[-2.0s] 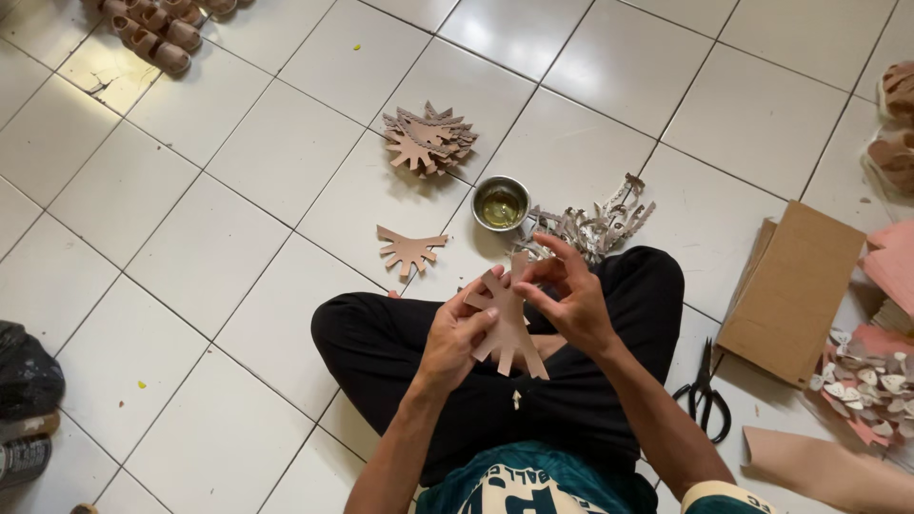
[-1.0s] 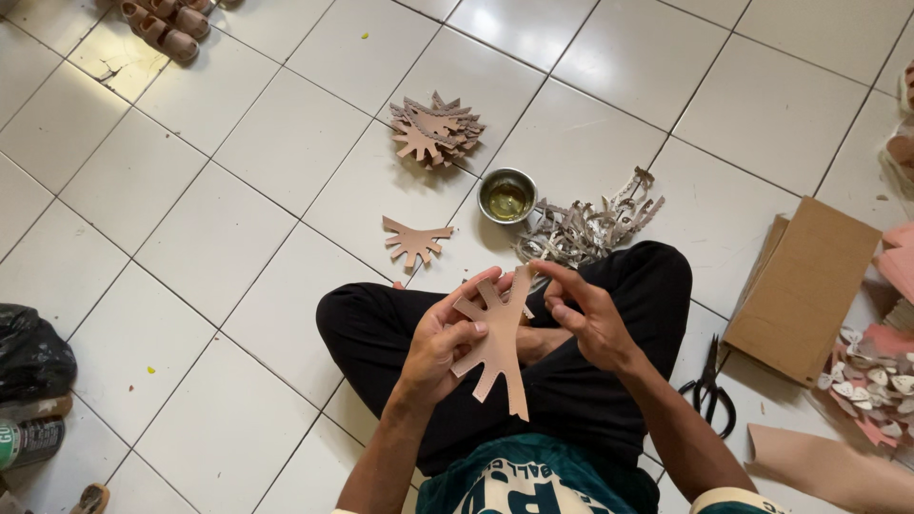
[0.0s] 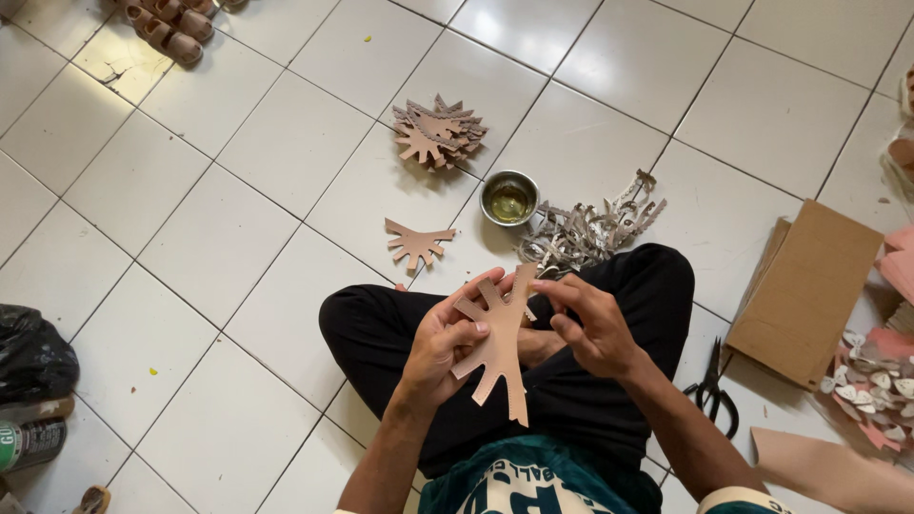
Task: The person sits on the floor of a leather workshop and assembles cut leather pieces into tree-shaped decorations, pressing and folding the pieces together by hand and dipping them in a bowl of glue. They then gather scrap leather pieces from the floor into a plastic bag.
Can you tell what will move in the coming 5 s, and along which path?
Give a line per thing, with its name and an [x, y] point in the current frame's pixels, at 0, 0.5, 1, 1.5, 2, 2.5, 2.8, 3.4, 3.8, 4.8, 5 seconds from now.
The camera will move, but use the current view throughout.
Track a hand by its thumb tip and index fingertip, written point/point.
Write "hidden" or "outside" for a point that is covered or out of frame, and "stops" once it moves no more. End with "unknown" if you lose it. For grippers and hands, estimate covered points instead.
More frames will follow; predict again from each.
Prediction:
tan branched leather piece: [500, 340] [501, 340] [492, 315] [498, 285] [498, 289] [498, 284] [439, 232] [476, 197] [452, 208] [478, 220] [496, 245]
left hand: [481, 332]/[497, 276] [482, 333]/[496, 276] [474, 312]/[478, 261] [485, 308]/[492, 301] [483, 311]/[494, 303] [485, 307]/[494, 301] [439, 245]/[448, 246] [475, 205]/[479, 206] [453, 218]/[454, 221] [473, 244]/[483, 241] [484, 274]/[496, 269]
right hand: [553, 323]/[535, 291] [548, 338]/[522, 307] [531, 353]/[520, 319] [536, 319]/[535, 274] [533, 324]/[519, 300] [536, 331]/[517, 310] [569, 272]/[554, 246] [549, 156]/[533, 148] [517, 213]/[527, 193] [544, 254]/[529, 232] [560, 285]/[520, 253]

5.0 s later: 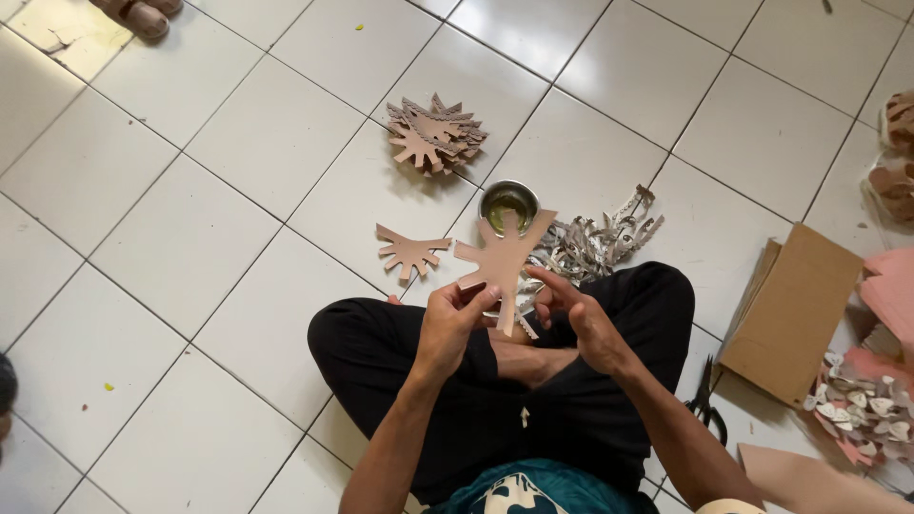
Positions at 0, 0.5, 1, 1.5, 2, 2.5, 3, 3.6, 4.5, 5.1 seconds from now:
tan branched leather piece: [504, 261] [528, 273] [537, 286] [456, 227] [466, 218] [475, 219] [497, 251] [523, 271] stops
left hand: [491, 292]/[502, 286] [516, 307]/[522, 296] [524, 320]/[529, 308] [459, 246]/[465, 244] [473, 231]/[464, 242] [480, 236]/[473, 246] [492, 279]/[494, 272] [516, 303]/[517, 289] [508, 303]/[511, 290] [512, 307]/[512, 295]
right hand: [579, 310]/[529, 270] [609, 352]/[539, 321] [610, 351]/[546, 303] [593, 264]/[554, 249] [538, 227]/[541, 201] [532, 239]/[541, 229] [553, 320]/[539, 281] [560, 365]/[541, 326] [563, 378]/[544, 332] [553, 362]/[543, 312]

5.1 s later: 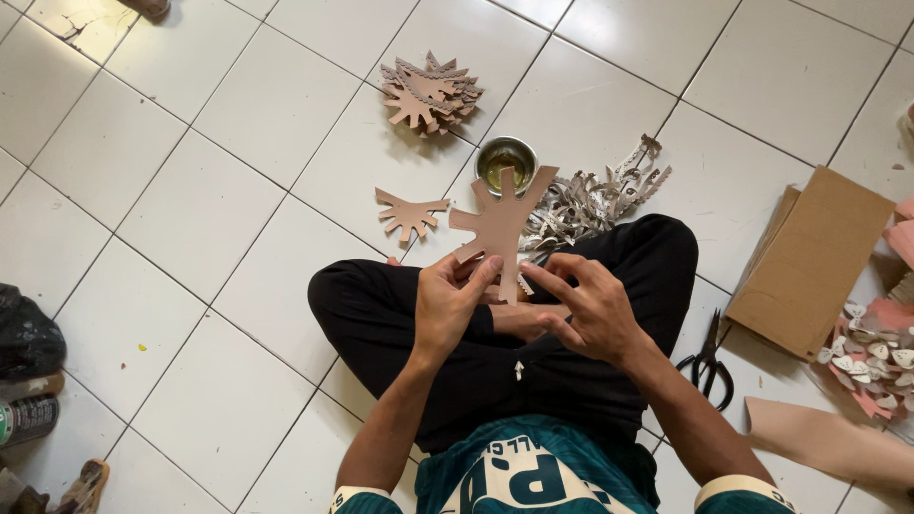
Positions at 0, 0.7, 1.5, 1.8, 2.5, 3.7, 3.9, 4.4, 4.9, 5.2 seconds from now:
tan branched leather piece: [501, 224] [490, 215] [469, 230] [404, 193] [425, 207] [426, 210] [427, 210] [437, 223] [495, 276] [500, 280]
scalloped leather trim strip: [523, 283] [523, 283] [523, 283] [523, 283] [523, 283] [523, 283] [523, 283] [514, 249] [504, 242] [498, 247]
left hand: [494, 261]/[498, 251] [485, 253]/[491, 241] [466, 252]/[461, 234] [386, 196]/[387, 194] [410, 207]/[407, 202] [412, 203]/[410, 199] [413, 201]/[414, 198] [418, 200]/[429, 209] [478, 235]/[468, 211] [481, 243]/[474, 224]
right hand: [537, 315]/[527, 267] [534, 339]/[514, 292] [545, 263]/[556, 213] [574, 215]/[600, 182] [524, 243]/[528, 204] [529, 224]/[529, 210] [523, 238]/[520, 212] [523, 244]/[540, 204] [520, 251]/[539, 201] [510, 257]/[532, 206]

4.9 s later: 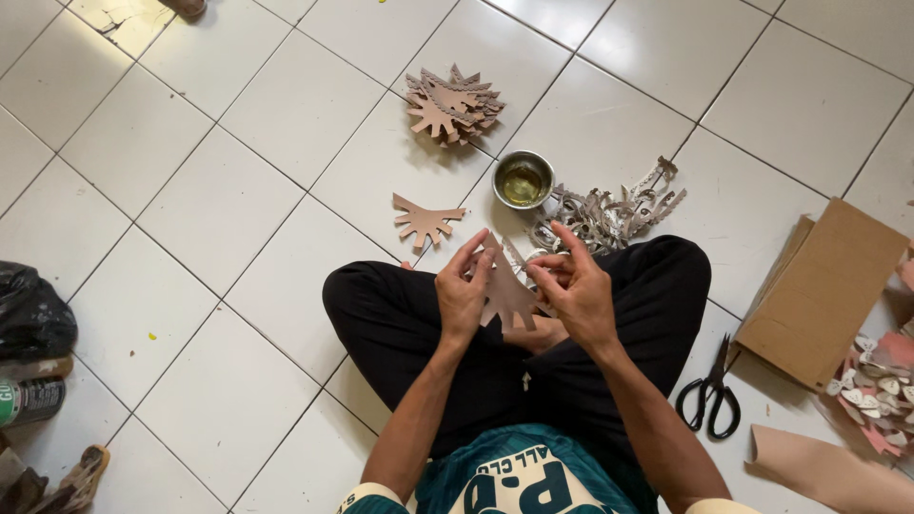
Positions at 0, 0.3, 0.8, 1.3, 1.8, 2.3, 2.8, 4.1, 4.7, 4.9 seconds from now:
tan branched leather piece: [507, 293] [512, 296] [510, 299] [508, 302] [506, 303] [505, 299] [505, 293] [501, 271] [505, 273] [512, 275]
scalloped leather trim strip: [518, 260] [512, 265] [507, 267] [506, 271] [504, 272] [504, 269] [505, 262] [504, 252] [507, 258] [512, 258]
left hand: [493, 252]/[484, 227] [495, 260]/[489, 240] [495, 260]/[490, 242] [493, 261]/[489, 244] [493, 261]/[490, 247] [490, 254]/[491, 241] [490, 248]/[493, 236] [488, 250]/[488, 245] [498, 255]/[487, 246] [506, 263]/[497, 248]
right hand: [533, 270]/[554, 222] [523, 275]/[547, 226] [518, 278]/[537, 227] [515, 284]/[532, 232] [513, 286]/[530, 234] [514, 282]/[531, 231] [515, 275]/[532, 225] [520, 268]/[538, 221] [526, 264]/[545, 217] [526, 262]/[546, 215]

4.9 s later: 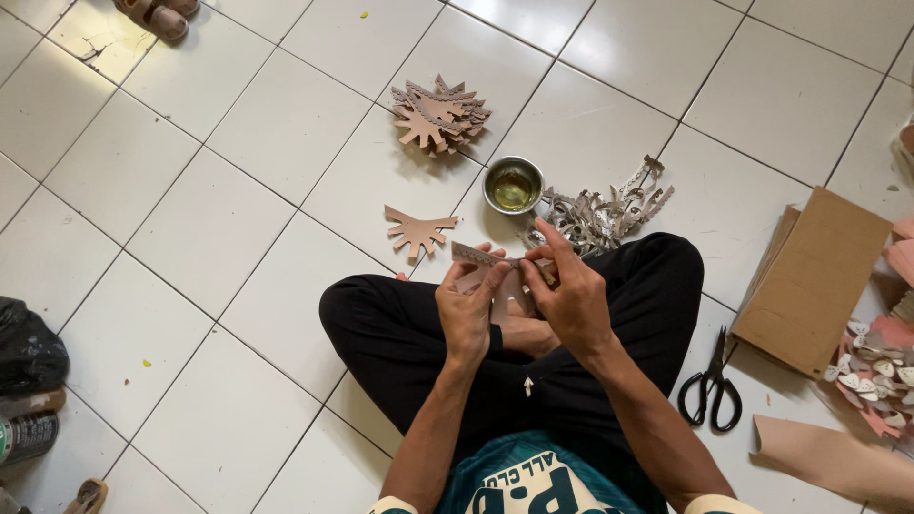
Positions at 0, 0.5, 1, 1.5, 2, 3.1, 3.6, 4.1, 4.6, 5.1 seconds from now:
tan branched leather piece: [507, 280] [502, 275] [505, 278] [524, 290] [532, 302] [523, 263] [528, 278] [528, 286] stops
scalloped leather trim strip: [507, 263] [502, 260] [505, 262] [521, 267] [529, 269] [520, 251] [529, 264] [530, 268] stops
left hand: [501, 269]/[491, 254] [491, 270]/[480, 255] [492, 271]/[482, 259] [508, 275]/[501, 253] [523, 286]/[521, 274] [507, 274]/[471, 238] [517, 272]/[516, 265] [514, 265]/[519, 263] [505, 260]/[514, 253] [506, 259]/[506, 243]
right hand: [521, 266]/[538, 219] [546, 253]/[576, 212] [545, 250]/[582, 204] [537, 273]/[564, 210] [538, 275]/[560, 219] [572, 243]/[594, 212] [543, 264]/[571, 229] [544, 274]/[574, 241] [548, 279]/[577, 247] [554, 280]/[585, 250]

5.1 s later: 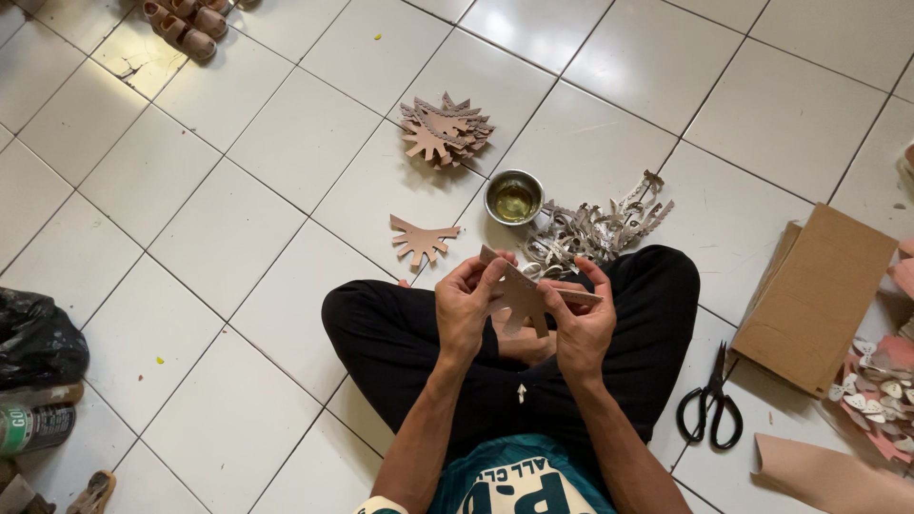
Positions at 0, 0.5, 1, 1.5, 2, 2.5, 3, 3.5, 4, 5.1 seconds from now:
tan branched leather piece: [520, 296] [527, 292] [519, 288] [507, 289] [489, 259] [515, 286] [510, 299] [511, 269] [431, 120] [431, 120]
tan branched leather piece: [423, 238] [423, 238] [423, 238] [423, 238] [423, 238] [423, 238] [423, 238] [423, 238] [423, 238] [480, 291]
scalloped leather trim strip: [527, 278] [532, 278] [520, 275] [508, 276] [507, 255] [532, 290] [526, 306] [529, 272] [437, 117] hidden
left hand: [498, 265]/[500, 250] [506, 280]/[507, 256] [509, 282]/[510, 272] [495, 277]/[495, 265] [495, 277]/[500, 263] [523, 306]/[521, 302] [519, 321]/[518, 321] [524, 315]/[507, 280] [428, 180]/[397, 175] [469, 283]/[476, 251]
right hand: [546, 287]/[578, 259] [546, 283]/[578, 253] [536, 277]/[569, 245] [564, 269]/[584, 242] [531, 291]/[553, 263] [534, 283]/[558, 241] [555, 258]/[578, 226] [532, 261]/[566, 218] [563, 248]/[585, 224] [570, 253]/[539, 229]

